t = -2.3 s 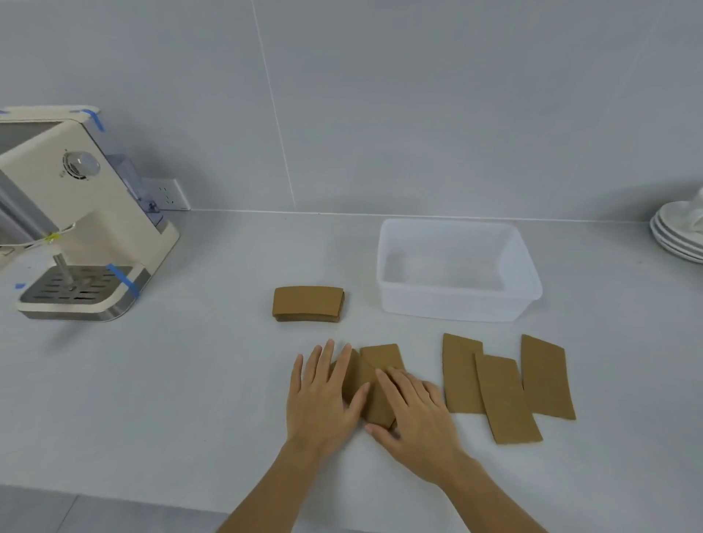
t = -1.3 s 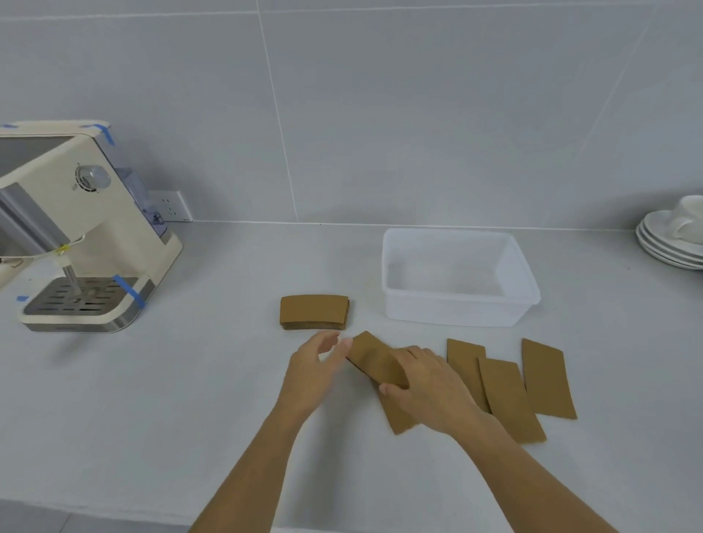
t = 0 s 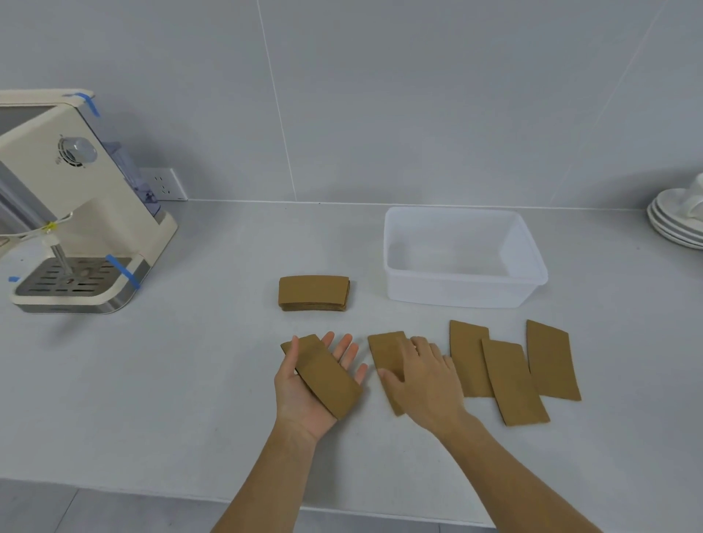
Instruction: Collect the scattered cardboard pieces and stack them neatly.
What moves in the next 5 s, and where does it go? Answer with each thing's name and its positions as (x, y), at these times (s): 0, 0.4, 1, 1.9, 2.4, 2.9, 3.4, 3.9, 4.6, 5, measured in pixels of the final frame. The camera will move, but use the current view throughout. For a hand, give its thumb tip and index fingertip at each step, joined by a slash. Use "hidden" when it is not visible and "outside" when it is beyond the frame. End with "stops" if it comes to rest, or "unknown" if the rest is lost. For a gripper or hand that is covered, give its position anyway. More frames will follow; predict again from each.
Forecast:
bunch of brown cardboard sleeves: (325, 376) (325, 376) (334, 361) (384, 369) (428, 374) (440, 371) (430, 352) (450, 373) (465, 376) (465, 373)
brown cardboard sleeve: (391, 366) (394, 356) (360, 322) hidden hidden hidden hidden hidden hidden hidden
brown cardboard sleeve: (514, 381) (514, 381) (514, 381) (514, 381) (509, 369) (507, 352) (453, 342) hidden hidden hidden
left hand: (302, 332)/(339, 331) (302, 333)/(341, 332) (315, 316)/(353, 320) (388, 326)/(409, 337) (430, 326)/(450, 340) (435, 318)/(461, 334) (429, 309)/(470, 325) (457, 327)/(476, 347) (463, 322)/(486, 346) (462, 319)/(486, 343)
right hand: (381, 361)/(397, 334) (393, 371)/(401, 355) (356, 339)/(360, 322) (388, 379)/(384, 357) (488, 374)/(528, 348) (500, 357)/(514, 341) (442, 354)/(458, 320) (455, 386)/(448, 361) (519, 374)/(556, 368) (541, 373)/(553, 369)

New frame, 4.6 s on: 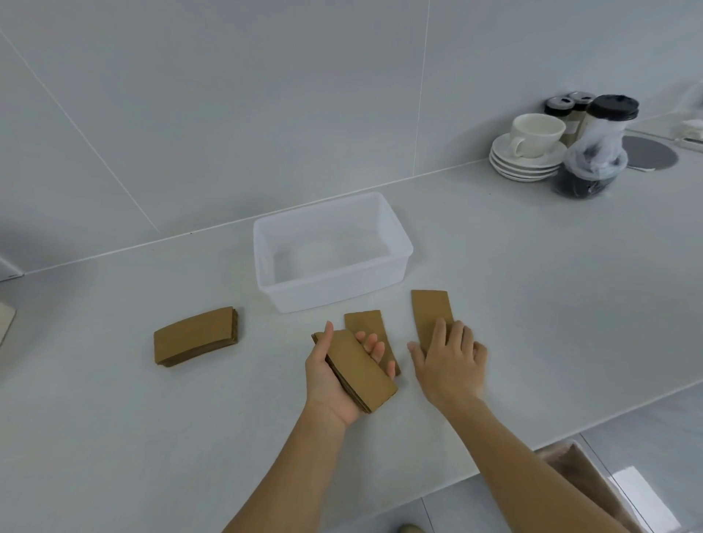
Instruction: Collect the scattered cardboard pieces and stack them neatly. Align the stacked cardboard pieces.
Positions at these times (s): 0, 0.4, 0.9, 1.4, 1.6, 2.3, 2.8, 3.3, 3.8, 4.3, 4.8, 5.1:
bunch of brown cardboard sleeves: (357, 370) (358, 367) (325, 364) (304, 375) (307, 370) (285, 383) (269, 377) (248, 391) (257, 396) (255, 400) (280, 405) (290, 363)
brown cardboard sleeve: (435, 320) (429, 318) (336, 332) hidden hidden hidden hidden hidden hidden hidden hidden hidden
brown cardboard sleeve: (371, 334) (371, 334) (371, 334) (371, 334) (371, 334) (360, 338) (282, 336) hidden hidden hidden hidden hidden
left hand: (340, 319)/(371, 333) (340, 316)/(371, 329) (309, 313)/(354, 316) (303, 332)/(319, 338) (296, 324)/(313, 336) (266, 337)/(290, 347) (244, 332)/(279, 338) (229, 348)/(270, 347) (259, 354)/(280, 356) (278, 384)/(296, 365) (304, 394)/(331, 371) (252, 321)/(287, 317)
right hand: (413, 344)/(444, 325) (427, 338)/(439, 329) (337, 359)/(341, 331) (311, 393)/(308, 364) (318, 353)/(319, 345) (360, 358)/(374, 330) (271, 356)/(294, 319) (250, 402)/(250, 367) (252, 389)/(257, 373) (260, 343)/(250, 321) (292, 354)/(281, 351) (307, 318)/(297, 314)

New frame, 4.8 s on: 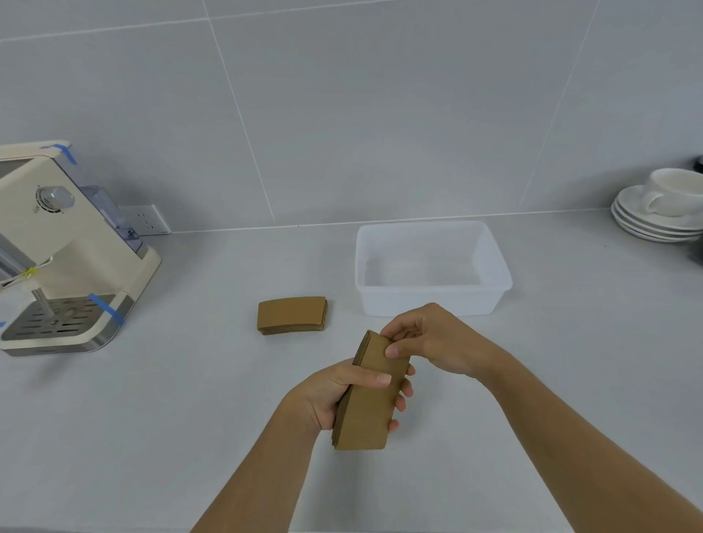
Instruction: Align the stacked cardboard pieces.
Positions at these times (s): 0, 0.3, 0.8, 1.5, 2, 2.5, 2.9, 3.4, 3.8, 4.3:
bunch of brown cardboard sleeves: (369, 392) (386, 358) (406, 322) (388, 334) (350, 327) (293, 295) (290, 299) (290, 307) (291, 311) (280, 305)
stack of brown cardboard sleeves: (292, 314) (292, 314) (292, 314) (292, 314) (292, 314) (292, 314) (292, 314) (292, 314) (286, 322) (273, 290)
left hand: (400, 388)/(418, 377) (365, 311)/(388, 317) (381, 354)/(363, 320) (350, 348)/(359, 329) (306, 334)/(325, 334) (253, 298)/(259, 304) (250, 295)/(260, 297) (255, 303)/(260, 308) (273, 297)/(264, 317) (272, 320)/(258, 297)
right hand: (385, 351)/(376, 345) (408, 322)/(402, 316) (439, 298)/(433, 288) (422, 318)/(417, 307) (383, 318)/(377, 317) (322, 285)/(320, 287) (313, 291)/(322, 289) (313, 298)/(319, 303) (300, 298)/(321, 312) (296, 312)/(305, 288)

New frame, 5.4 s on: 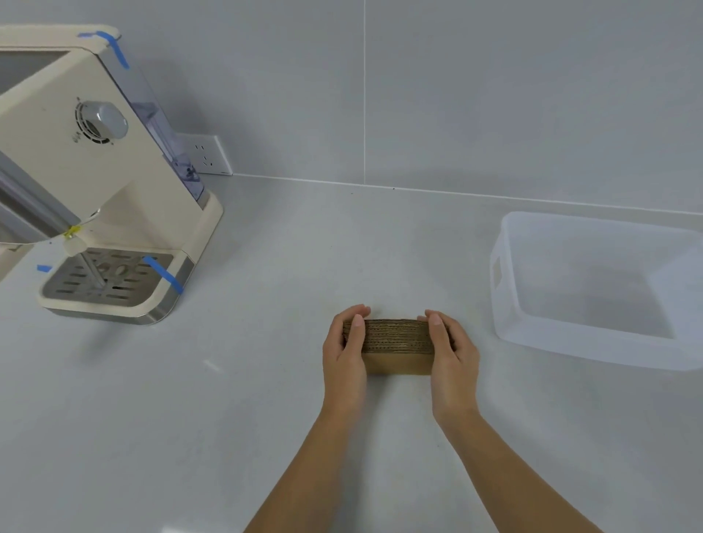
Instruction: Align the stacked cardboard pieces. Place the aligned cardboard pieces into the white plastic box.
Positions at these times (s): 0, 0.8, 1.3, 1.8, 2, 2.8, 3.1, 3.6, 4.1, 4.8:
bunch of brown cardboard sleeves: (397, 346) (396, 354) (389, 356) (388, 357) (390, 356) (397, 353) (396, 349) (440, 292) (616, 226) (595, 273)
stack of brown cardboard sleeves: (397, 334) (396, 342) (390, 344) (388, 346) (390, 344) (397, 341) (397, 334) (445, 277) (634, 224) (604, 280)
left hand: (360, 316)/(375, 309) (350, 323)/(373, 332) (368, 351)/(361, 324) (363, 378)/(359, 334) (363, 375)/(359, 333) (358, 372)/(358, 332) (361, 366)/(358, 330) (399, 308)/(390, 273) (576, 221)/(557, 203) (561, 266)/(545, 264)
right hand: (433, 314)/(422, 309) (435, 321)/(420, 335) (435, 322)/(419, 341) (434, 323)/(418, 343) (430, 319)/(413, 336) (432, 375)/(432, 336) (432, 366)/(438, 334) (487, 308)/(501, 276) (677, 243)/(677, 219) (643, 278)/(633, 280)

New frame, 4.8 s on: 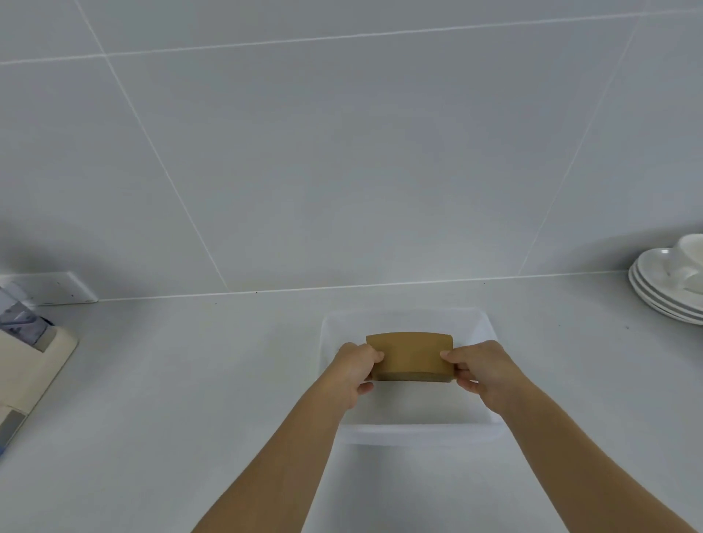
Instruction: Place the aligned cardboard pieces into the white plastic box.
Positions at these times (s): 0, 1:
bunch of brown cardboard sleeves: (410, 356) (397, 351)
left hand: (379, 355)/(374, 353) (366, 345)/(361, 356)
right hand: (442, 357)/(443, 356) (426, 346)/(433, 352)

